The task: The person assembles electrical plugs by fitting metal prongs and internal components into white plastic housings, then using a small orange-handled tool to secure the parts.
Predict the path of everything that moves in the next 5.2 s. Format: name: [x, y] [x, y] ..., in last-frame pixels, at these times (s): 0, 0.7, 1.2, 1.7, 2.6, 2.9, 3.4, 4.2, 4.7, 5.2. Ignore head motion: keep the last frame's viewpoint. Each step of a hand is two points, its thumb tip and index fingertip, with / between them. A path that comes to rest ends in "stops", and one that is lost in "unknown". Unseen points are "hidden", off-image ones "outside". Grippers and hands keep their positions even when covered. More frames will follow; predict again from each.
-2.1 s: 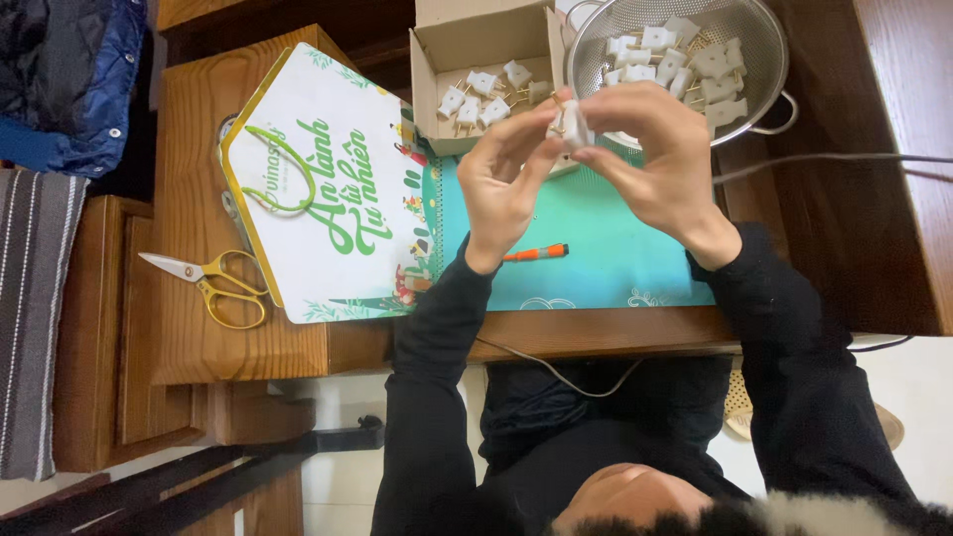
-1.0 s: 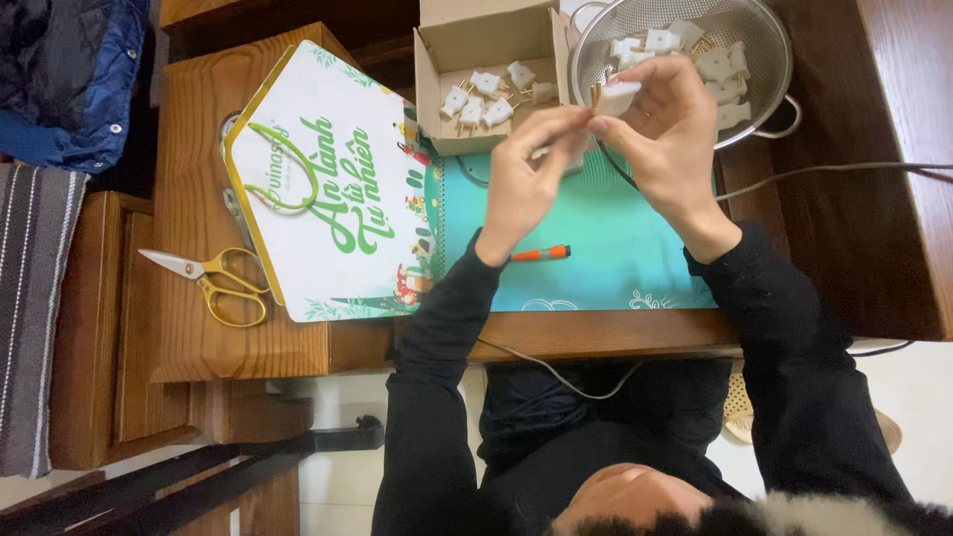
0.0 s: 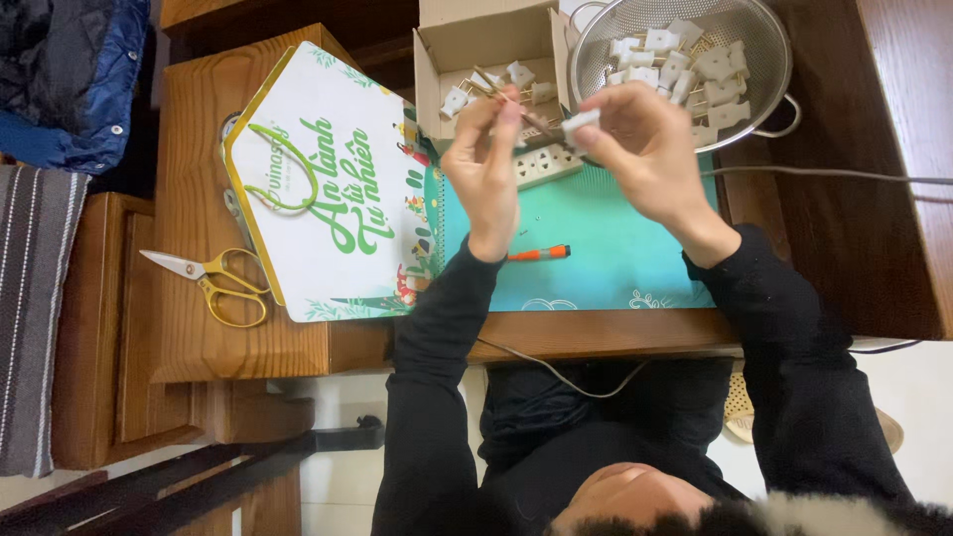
white plastic plug housing half: [582, 125] [595, 135] [613, 130] [611, 135] [608, 141] [641, 121] [649, 118] [656, 121] [658, 115] [649, 119]
white plastic plug housing half: hidden hidden [552, 109] [549, 107] [559, 105] [581, 116] [589, 125] [587, 125] [573, 113] [563, 115]
dark power cord with brass prongs: [548, 132] [575, 152] [575, 120] [570, 123] [565, 132] [604, 183] [607, 194] [606, 195] [606, 189] [606, 183]
left hand: [511, 110]/[512, 98] [556, 121]/[554, 110] [552, 123]/[535, 73] [548, 118]/[536, 84] [550, 123]/[536, 88] [571, 137]/[568, 96] [579, 138]/[574, 98] [584, 142]/[581, 106] [571, 132]/[564, 98] [557, 122]/[548, 103]
right hand: [574, 132]/[581, 111] [588, 133]/[571, 129] [579, 121]/[588, 128] [576, 125]/[584, 136] [569, 132]/[579, 142] [600, 109]/[600, 96] [599, 109]/[605, 108] [603, 118]/[607, 116] [621, 97]/[604, 86] [651, 67]/[606, 58]

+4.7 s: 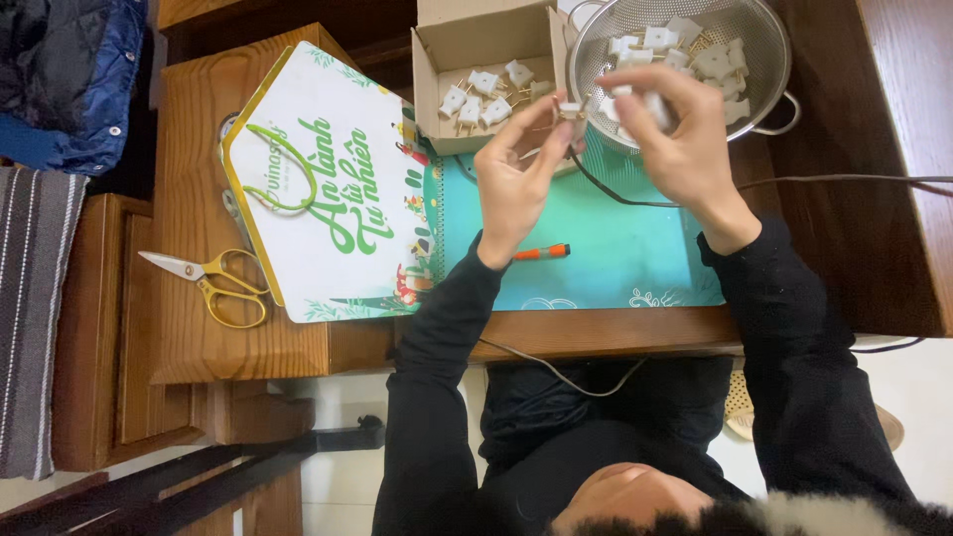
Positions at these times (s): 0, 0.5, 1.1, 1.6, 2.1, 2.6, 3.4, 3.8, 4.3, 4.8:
white plastic plug housing half: [655, 113] [646, 118] hidden hidden hidden [617, 96] [604, 95] [598, 106] [600, 99] [587, 107]
white plastic plug housing half: [570, 112] [559, 114] hidden hidden [595, 229] stops
dark power cord with brass prongs: [603, 188] [604, 181] [599, 187] [627, 169] [617, 173] [614, 203] [588, 203] [596, 191] [591, 196] [585, 201]
left hand: [568, 131]/[561, 96] [553, 120]/[544, 102] [579, 136]/[578, 116] [583, 144]/[594, 138] [606, 212]/[609, 204] [588, 144]/[610, 138] [575, 136]/[579, 122] [569, 128]/[574, 119] [563, 121]/[564, 108] [564, 125]/[561, 107]
right hand: [618, 95]/[601, 84] [647, 65]/[602, 56] [586, 113]/[576, 104] [646, 61]/[638, 66] [618, 83]/[610, 85] [616, 85]/[608, 86] [597, 100]/[605, 78] [597, 101]/[596, 76] [603, 96]/[606, 77] [584, 118]/[587, 82]

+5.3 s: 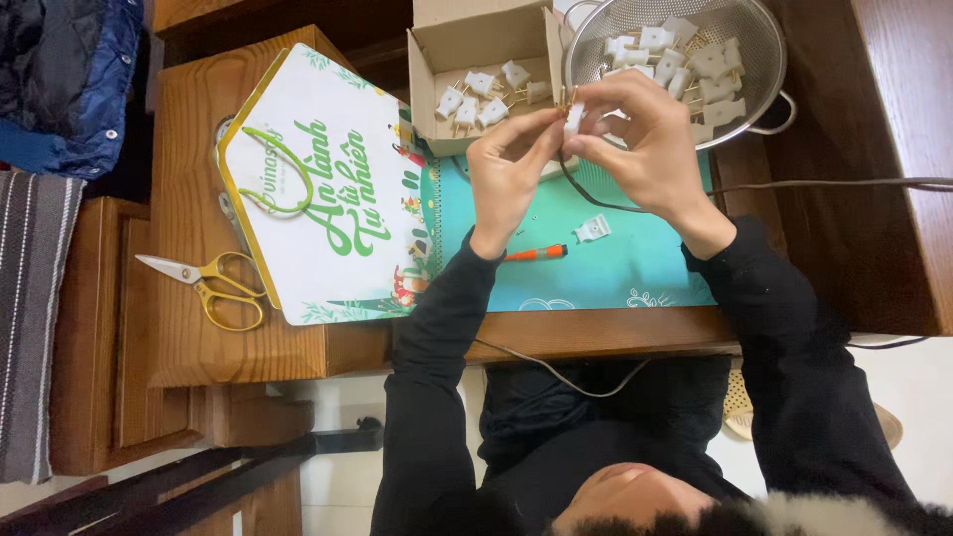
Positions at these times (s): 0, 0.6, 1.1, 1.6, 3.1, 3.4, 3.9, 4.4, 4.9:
dark power cord with brass prongs: [587, 197] [585, 197] [587, 194] [596, 194] [600, 179] [599, 178] [602, 176] [603, 184] [603, 192]
left hand: [563, 128]/[561, 112] [564, 135]/[568, 123] [567, 137]/[571, 125] [577, 143]/[573, 128] [571, 143]/[575, 131] [569, 143]/[569, 124] [579, 146]/[575, 125] stops
right hand: [567, 138]/[574, 99] [566, 145]/[569, 96] [578, 130]/[573, 113] [580, 133]/[577, 115] [575, 141]/[573, 127] [570, 145]/[576, 112] [600, 117]/[589, 117] [593, 129]/[589, 111] [588, 136]/[593, 119]

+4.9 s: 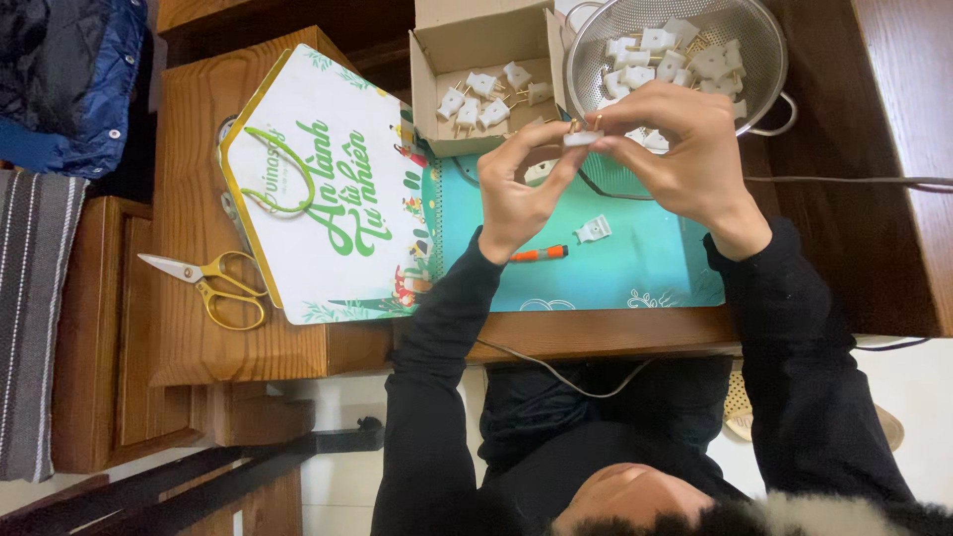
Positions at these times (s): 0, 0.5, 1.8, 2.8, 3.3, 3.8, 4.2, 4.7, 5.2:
white plastic plug housing half: [582, 138] [577, 148] [581, 164] [580, 163] [580, 160] [583, 176] [584, 189] [583, 183] [590, 172]
dark power cord with brass prongs: [603, 192] [740, 158] [762, 173] [600, 188] [653, 185] [769, 158] [786, 176] [642, 189] [610, 191]
left hand: [581, 151]/[574, 128] [576, 155]/[570, 138] [576, 160]/[578, 155] [578, 167]/[571, 149] [583, 163]/[575, 144] [576, 171]/[581, 176] [581, 189]/[582, 182] [579, 179]/[580, 171] [588, 175]/[587, 161]
right hand: [589, 136]/[594, 119] [585, 142]/[597, 134] [597, 150]/[595, 155] [588, 159]/[594, 150] [586, 153]/[597, 147] [600, 166]/[598, 171] [609, 182]/[613, 180] [578, 183]/[591, 176] [595, 162]/[603, 167]

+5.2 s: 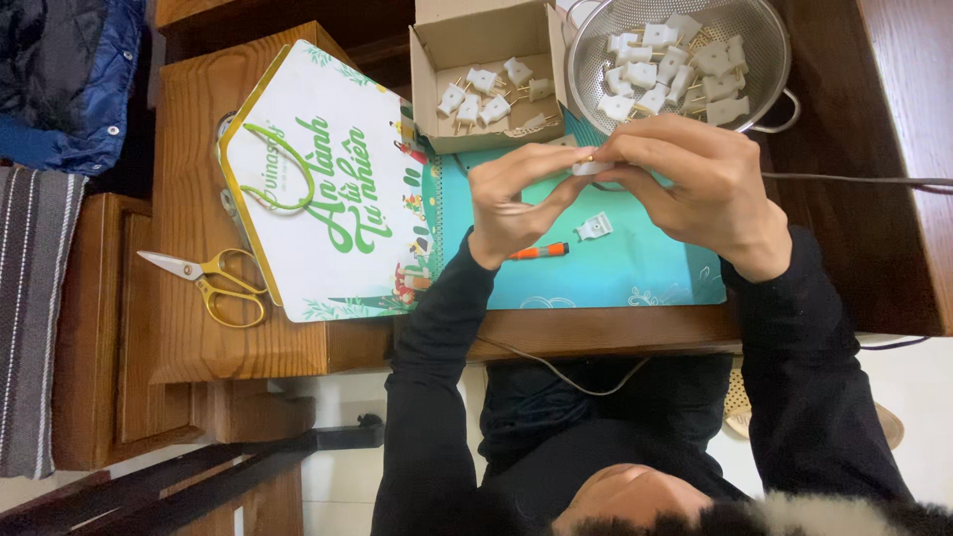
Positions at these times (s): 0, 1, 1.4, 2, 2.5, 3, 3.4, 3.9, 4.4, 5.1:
white plastic plug housing half: [591, 168] [597, 160] [589, 154] [586, 156] [582, 182] [581, 203] [581, 210] [589, 213] [584, 210] [598, 208]
dark power cord with brass prongs: [612, 188] [610, 204] [609, 207] [606, 199] [773, 145] [605, 147] [603, 147] [605, 145] [605, 154] [595, 184]
left hand: [590, 171]/[589, 156] [593, 168]/[592, 148] [585, 162]/[585, 144] [581, 165]/[578, 144] [577, 177]/[575, 168] [571, 212]/[581, 218] [587, 217]/[588, 231] [597, 223]/[597, 237] [593, 216]/[591, 223] [589, 210]/[591, 198]
right hand: [597, 158]/[605, 163] [618, 138]/[604, 152] [590, 156]/[598, 148] [594, 152]/[598, 140] [588, 185]/[596, 163] [599, 211]/[597, 216] [618, 224]/[609, 221] [623, 221]/[611, 217] [609, 225]/[612, 222] [608, 202]/[607, 199]

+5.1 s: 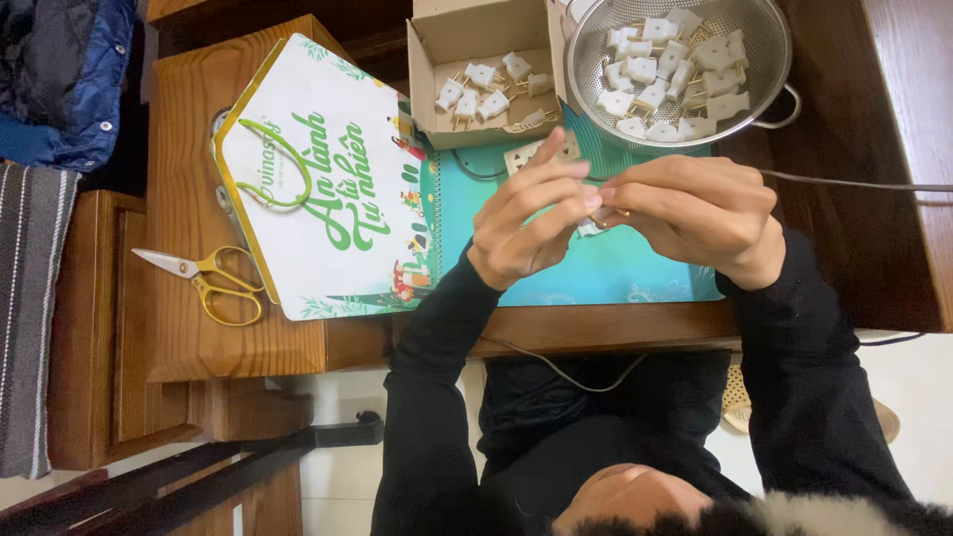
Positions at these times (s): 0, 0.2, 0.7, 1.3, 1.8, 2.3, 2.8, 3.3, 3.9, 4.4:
white plastic plug housing half: [599, 204] [600, 193] [528, 127] [517, 127] [574, 189] [582, 193] [584, 196] [591, 220] [601, 252] [562, 207]
dark power cord with brass prongs: [596, 180] [789, 176] [614, 193] [553, 155] [773, 167] [657, 196] [652, 196] [611, 169] [588, 190] [748, 217]
left hand: [590, 207]/[591, 194] [584, 192]/[590, 181] [527, 136]/[523, 111] [517, 136]/[513, 109] [581, 184]/[574, 173] [592, 194]/[580, 181] [591, 195]/[580, 178] [593, 213]/[597, 210] [614, 270]/[611, 275] [580, 207]/[568, 193]
right hand: [609, 199]/[608, 195] [605, 191]/[610, 183] [558, 178]/[563, 154] [559, 160]/[568, 137] [593, 185]/[595, 166] [594, 185]/[596, 181] [593, 195]/[599, 187] [598, 207]/[599, 216] [610, 216]/[596, 222] [578, 199]/[573, 194]

